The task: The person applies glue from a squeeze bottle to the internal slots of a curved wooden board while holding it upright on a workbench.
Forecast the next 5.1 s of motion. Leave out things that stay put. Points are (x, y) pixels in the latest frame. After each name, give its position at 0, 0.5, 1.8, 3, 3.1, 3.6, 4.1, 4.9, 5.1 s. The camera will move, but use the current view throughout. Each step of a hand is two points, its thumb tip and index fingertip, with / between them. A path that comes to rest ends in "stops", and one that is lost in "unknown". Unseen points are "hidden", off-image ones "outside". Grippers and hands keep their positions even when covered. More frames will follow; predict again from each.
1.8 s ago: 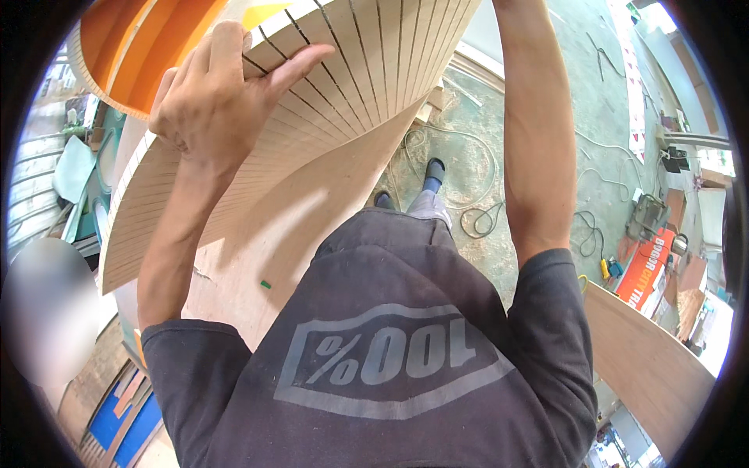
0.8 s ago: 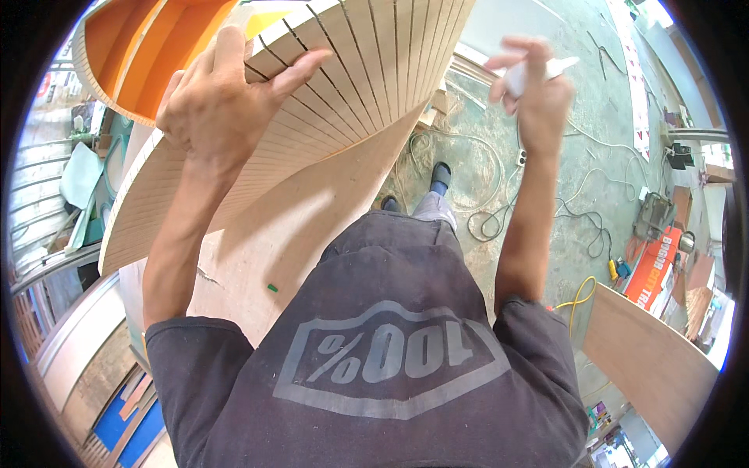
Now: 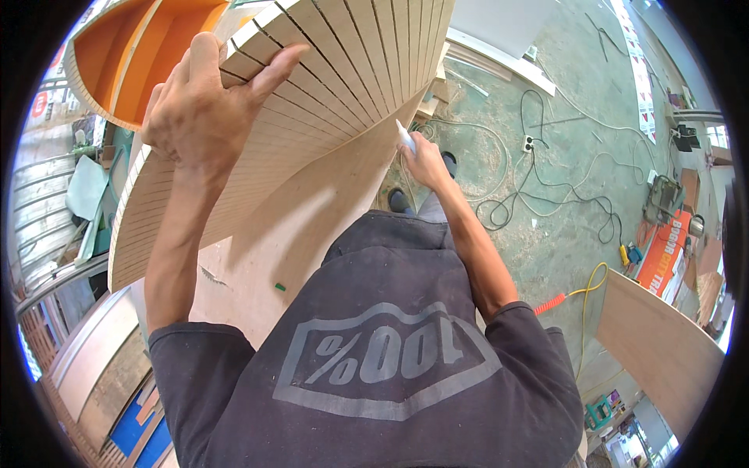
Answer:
small white glue squeeze bottle: (406, 138) (396, 128) (395, 147) (401, 154) (401, 152) (380, 148) (386, 145) stops
right hand: (401, 147)/(409, 140) (393, 135)/(400, 139) (392, 154)/(390, 155) (398, 162)/(399, 155) (397, 159)/(398, 148) (377, 158)/(376, 141) (383, 153)/(384, 138) (389, 154)/(393, 142) (388, 154)/(392, 142)

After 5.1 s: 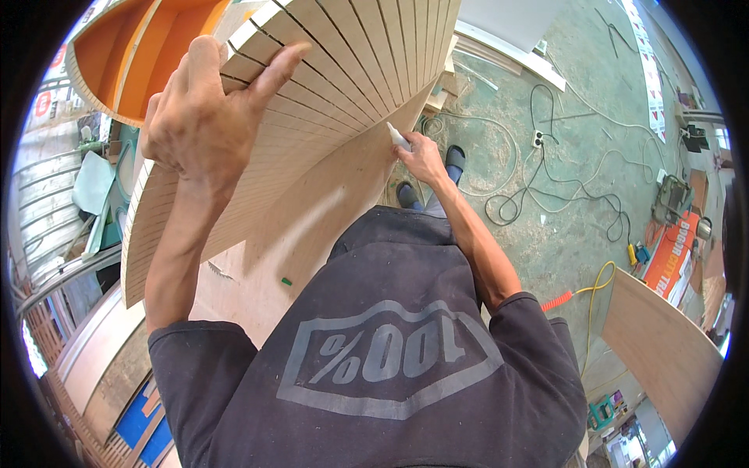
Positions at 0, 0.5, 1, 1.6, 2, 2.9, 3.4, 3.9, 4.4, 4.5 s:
curved slotted wooden board with orange face: (301, 113) (303, 111) (304, 109) (306, 108) (308, 108) (301, 109) (304, 109) (292, 128) (285, 121) (283, 126)
small white glue squeeze bottle: (399, 138) (393, 135) (393, 134) (394, 132) (396, 131) (397, 142) (452, 118) hidden hidden hidden
left hand: (305, 57)/(225, 66) (306, 58)/(225, 64) (302, 58)/(222, 67) (300, 55)/(220, 67) (303, 56)/(221, 71) (305, 51)/(219, 68) (307, 52)/(222, 72) (308, 46)/(222, 74) (309, 39)/(226, 54) (307, 38)/(225, 52)
right hand: (397, 149)/(400, 137) (390, 145)/(394, 138) (388, 142)/(392, 136) (389, 140)/(393, 137) (391, 138)/(396, 136) (397, 150)/(397, 141) (444, 122)/(449, 116) unknown

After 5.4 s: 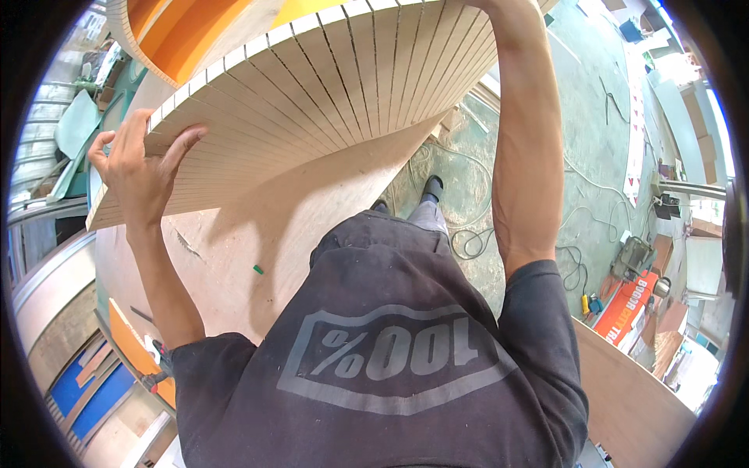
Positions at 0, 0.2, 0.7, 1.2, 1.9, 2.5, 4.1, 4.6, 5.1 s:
curved slotted wooden board with orange face: (318, 99) (316, 97) (301, 96) (301, 94) (314, 99) (338, 84) (243, 111) stops
small white glue squeeze bottle: hidden hidden hidden hidden (521, 82) (468, 132) outside outside outside
left hand: (196, 133)/(156, 117) (200, 124)/(160, 107) (200, 110)/(159, 93) (202, 109)/(160, 93) (200, 108)/(162, 91) (205, 111)/(157, 104) (99, 153)/(120, 126) (100, 145)/(115, 117) (105, 137)/(107, 117)
right hand: outside outside outside outside (500, 85)/(500, 67) (460, 138)/(461, 127) (245, 10)/outside (256, 9)/outside (249, 11)/outside

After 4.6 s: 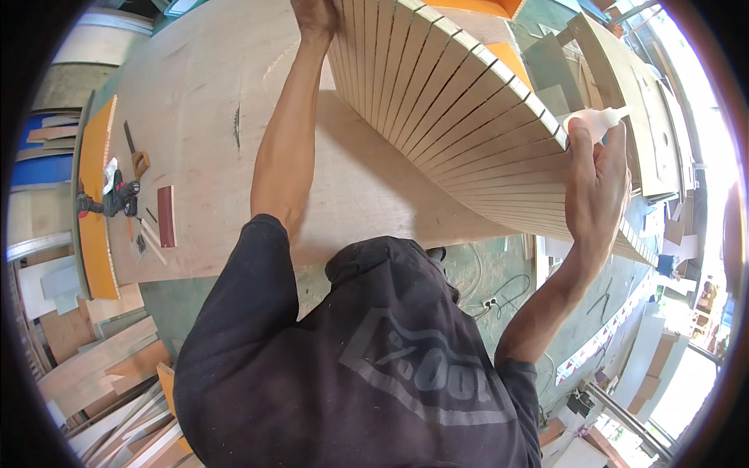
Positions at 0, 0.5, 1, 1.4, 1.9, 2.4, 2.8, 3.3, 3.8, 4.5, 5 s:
curved slotted wooden board with orange face: (456, 123) (454, 122) (456, 115) (454, 115) (445, 120) (401, 146) (384, 138) (382, 143) (387, 146) (396, 154) (385, 153)
small white glue squeeze bottle: (593, 123) (587, 117) (587, 115) (588, 115) (585, 131) (604, 153) (607, 132) (605, 129) (603, 123) (613, 150) (613, 149)
left hand: outside outside outside outside (334, 65)/(341, 72) (354, 104)/(334, 112) (351, 101)/(332, 105) (347, 105)/(332, 104) (345, 104)/(336, 101) (337, 98)/(333, 94) (346, 91)/(343, 88)
right hand: (577, 119)/(582, 126) (574, 112)/(584, 124) (576, 114)/(582, 114) (578, 115)/(581, 114) (574, 128)/(588, 131) (590, 141)/(583, 157) (590, 145)/(595, 130) (584, 150)/(598, 124) (604, 114)/(585, 133) (604, 131)/(608, 163) (603, 140)/(610, 152)

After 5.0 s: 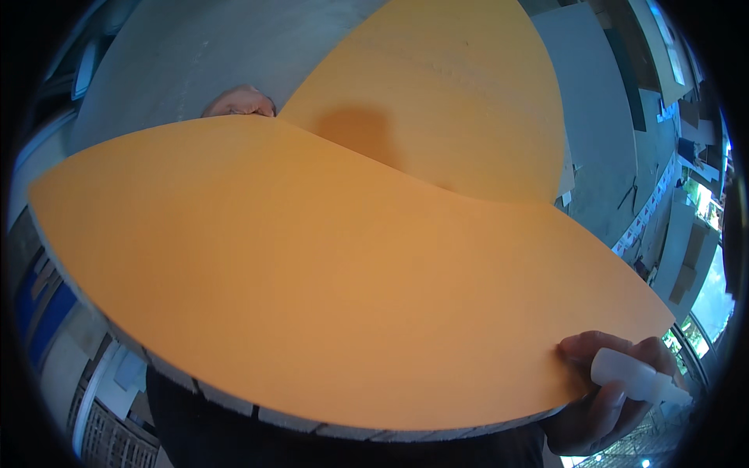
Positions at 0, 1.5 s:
curved slotted wooden board with orange face: (345, 281) (440, 138)
small white glue squeeze bottle: (633, 377) (644, 310)
right hand: (617, 389)/(646, 328) (638, 323)/(637, 282)

